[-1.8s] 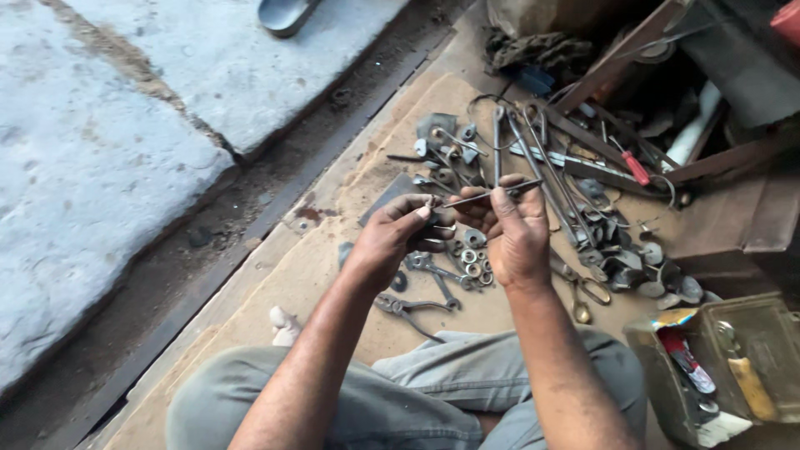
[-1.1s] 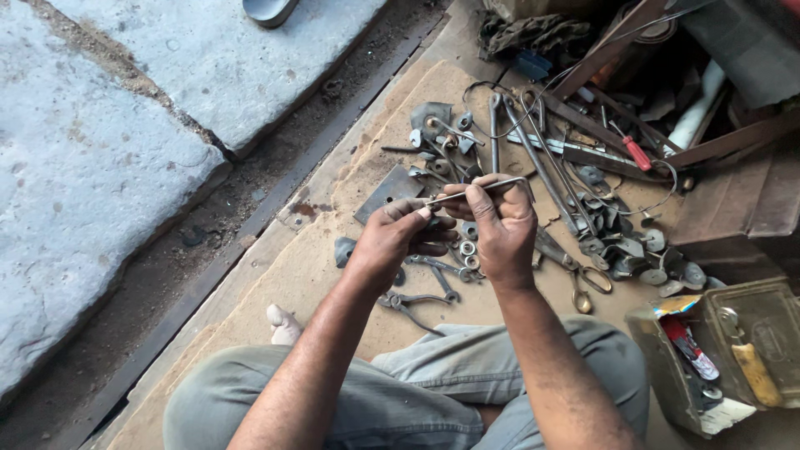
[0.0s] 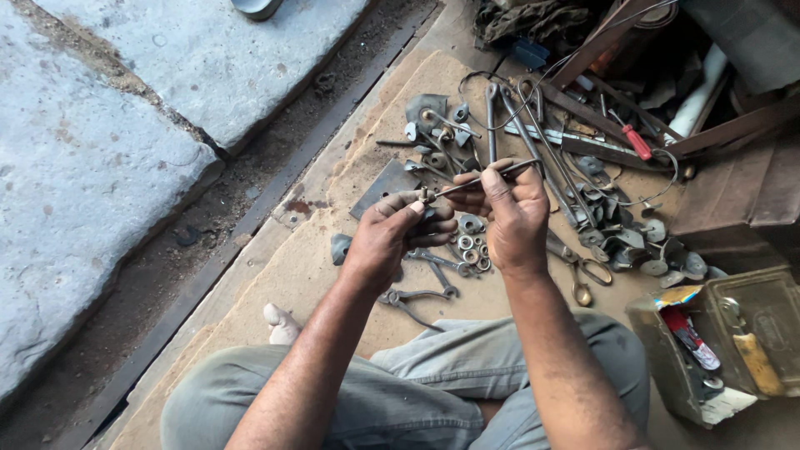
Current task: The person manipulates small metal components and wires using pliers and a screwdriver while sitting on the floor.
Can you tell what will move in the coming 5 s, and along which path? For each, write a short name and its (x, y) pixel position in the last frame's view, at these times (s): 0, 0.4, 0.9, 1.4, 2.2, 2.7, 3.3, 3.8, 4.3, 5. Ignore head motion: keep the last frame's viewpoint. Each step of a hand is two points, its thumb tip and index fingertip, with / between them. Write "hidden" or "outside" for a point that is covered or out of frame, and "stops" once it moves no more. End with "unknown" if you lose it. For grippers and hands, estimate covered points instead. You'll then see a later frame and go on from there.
dark thin metal rod with bent tip: (488, 177) (482, 182) (488, 180) (483, 185) (472, 191) (483, 187) (489, 184) (488, 185) (509, 223) (528, 257)
small dark metal fitting with brass nut: (429, 205) (428, 209) (425, 213) (422, 218) (423, 211) (425, 209) (428, 211) (428, 219) (410, 213) (427, 273)
left hand: (416, 201)/(434, 199) (418, 205)/(432, 194) (418, 211)/(430, 189) (412, 217)/(434, 196) (420, 207)/(424, 202) (420, 208)/(424, 203) (419, 211)/(425, 208) (417, 211)/(429, 207) (404, 208)/(413, 208) (430, 257)/(432, 248)
right hand: (492, 174)/(490, 170) (483, 177)/(480, 173) (493, 174)/(492, 172) (484, 180)/(482, 178) (471, 188)/(473, 186) (483, 182)/(483, 182) (489, 178)/(487, 177) (487, 180)/(485, 179) (550, 250)/(546, 233) (688, 325)/(690, 330)

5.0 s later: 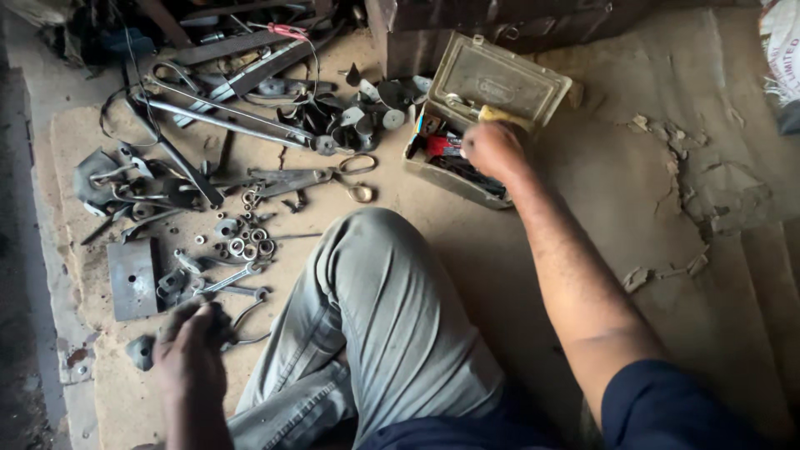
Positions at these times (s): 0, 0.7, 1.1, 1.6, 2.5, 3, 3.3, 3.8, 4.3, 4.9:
small dark metal fitting with brass nut: (218, 323) (187, 334) (134, 345) (114, 360) (118, 360) (128, 347) (135, 338) (119, 362) (116, 364) (103, 367)
shiny thin metal rod with hooked end: hidden hidden hidden (77, 329) (87, 328) (77, 362) (78, 366) (77, 349) (77, 326) (85, 303)
left hand: (203, 310)/(203, 300) (176, 330)/(184, 320) (118, 353)/(123, 336) (104, 369)/(109, 352) (107, 367)/(109, 351) (119, 352)/(130, 340) (129, 343)/(142, 329) (117, 369)/(118, 355) (120, 374)/(118, 361) (113, 376)/(105, 365)
right hand: (463, 148)/(470, 150) (457, 103)/(468, 97) (211, 173)/(179, 152) (81, 357)/(70, 354) (88, 354)/(78, 352) (75, 389)/(59, 386) (79, 389)/(64, 389) (87, 378)/(82, 372) (94, 361)/(94, 353) (97, 336)/(91, 329)

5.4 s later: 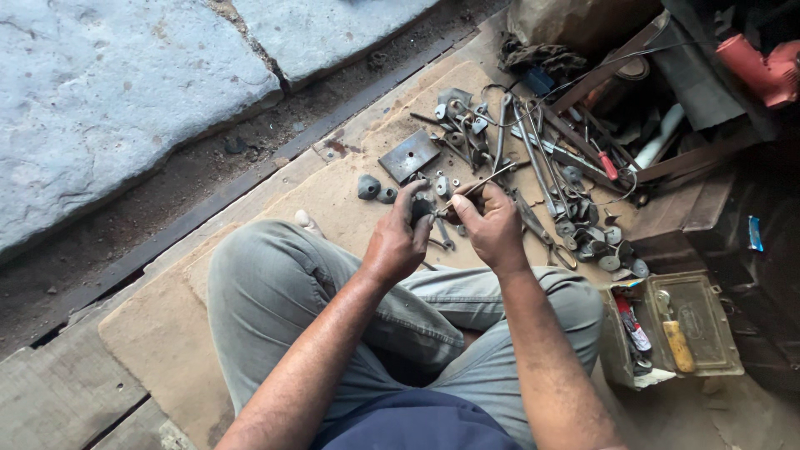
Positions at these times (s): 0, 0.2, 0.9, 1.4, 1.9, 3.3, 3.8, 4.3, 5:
shiny thin metal rod with hooked end: (479, 185) (479, 186) (468, 212) (468, 213) (483, 204) (484, 196) (480, 196) (473, 202) (471, 206)
right hand: (456, 198)/(455, 195) (454, 200)/(454, 197) (446, 215)/(444, 206) (446, 216)/(446, 208) (458, 209)/(456, 202) (459, 209)/(458, 203) (453, 212)/(451, 205) (449, 218)/(447, 210) (448, 219)/(446, 210)

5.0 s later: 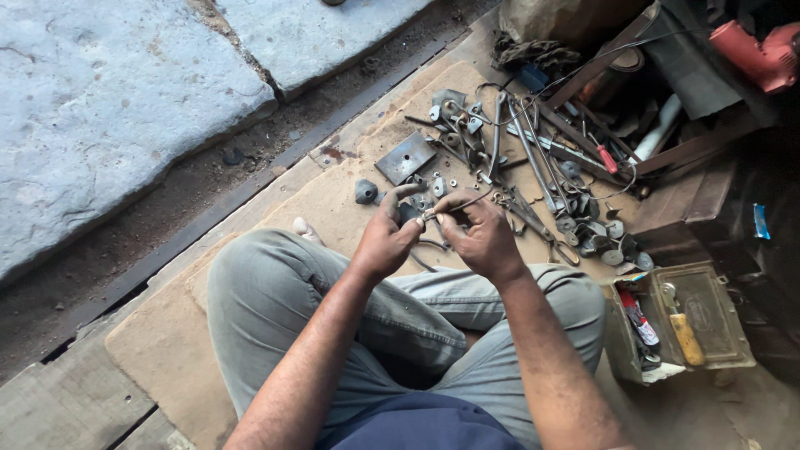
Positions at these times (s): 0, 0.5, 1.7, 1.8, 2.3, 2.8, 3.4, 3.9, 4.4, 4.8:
small dark metal fitting with brass nut: (414, 216) (415, 215) (405, 218) (404, 217) (408, 230) (408, 232) (372, 193) (382, 171) (392, 173) (396, 177)
left hand: (421, 221)/(420, 188) (422, 219)/(420, 190) (411, 218)/(405, 194) (410, 219)/(401, 196) (410, 227)/(414, 203) (407, 223)/(414, 217) (382, 182)/(382, 172) (390, 174)/(388, 171) (394, 171)/(398, 172) (396, 174)/(399, 170)
right hand: (442, 219)/(440, 210) (439, 218)/(439, 209) (437, 228)/(437, 224) (444, 229)/(447, 225) (547, 233)/(548, 225) (671, 314)/(685, 316) (459, 218)/(458, 212) (441, 230)/(441, 227) (429, 239)/(435, 232) (443, 241)/(444, 238)

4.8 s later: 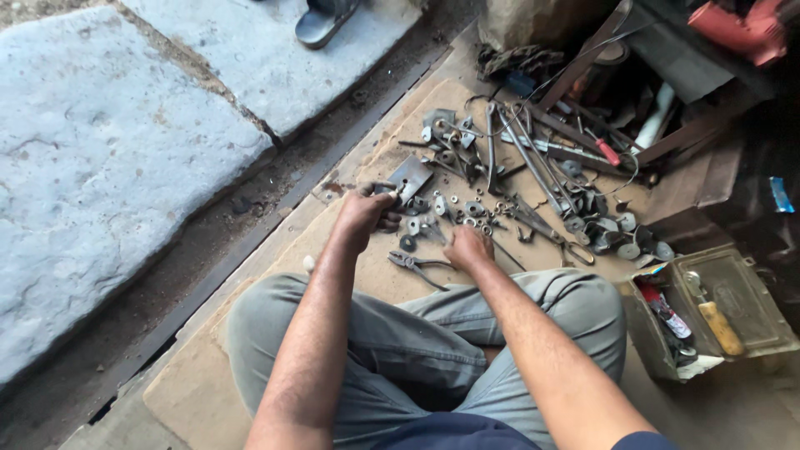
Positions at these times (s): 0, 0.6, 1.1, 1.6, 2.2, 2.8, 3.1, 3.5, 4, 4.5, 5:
small dark metal fitting with brass nut: (391, 196) (395, 193) (398, 197) (400, 200) (402, 203) (414, 224) (405, 225) (381, 204) hidden hidden hidden
small steel wrench: (439, 235) (423, 218) (412, 216) (416, 219) (430, 216) (438, 217) (424, 210) (396, 229) (424, 223) (410, 201) (409, 230)
left hand: (391, 194)/(394, 189) (391, 187)/(397, 183) (397, 192)/(404, 186) (397, 193)/(405, 188) (398, 198)/(405, 203) (424, 227)/(423, 238) (410, 226)/(404, 235) (380, 201)/(384, 212) (406, 223)/(407, 233) (408, 235)/(408, 242) (392, 215)/(395, 226)
right hand: (452, 248)/(453, 245) (429, 231)/(420, 231) (419, 230)/(409, 234) (422, 232)/(413, 238) (449, 222)/(448, 225) (452, 192)/(451, 197) (430, 187)/(432, 172) (396, 263)/(395, 253) (438, 225)/(432, 218) (420, 191)/(419, 184) (404, 228)/(402, 205)

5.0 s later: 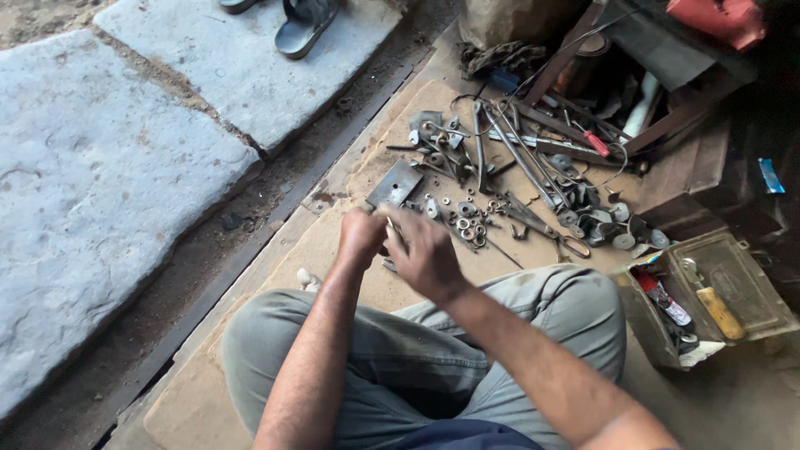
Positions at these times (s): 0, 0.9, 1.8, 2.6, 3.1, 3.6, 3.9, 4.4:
small steel wrench: (396, 233) (401, 243) (418, 212) (386, 248) (385, 252) (407, 206) (404, 219) (398, 244)
left hand: (382, 218)/(386, 228) (389, 195)/(380, 210) (405, 221)/(395, 241) (362, 197)/(366, 217) (367, 194)/(370, 217) (396, 223)/(389, 240) (382, 212)/(376, 231) (367, 202)/(372, 223)
right hand: (392, 231)/(388, 208) (403, 275)/(396, 270) (432, 192)/(425, 196) (403, 281)/(400, 271) (382, 286)/(387, 285) (422, 181)/(415, 184) (407, 208)/(404, 208) (409, 259)/(409, 251)

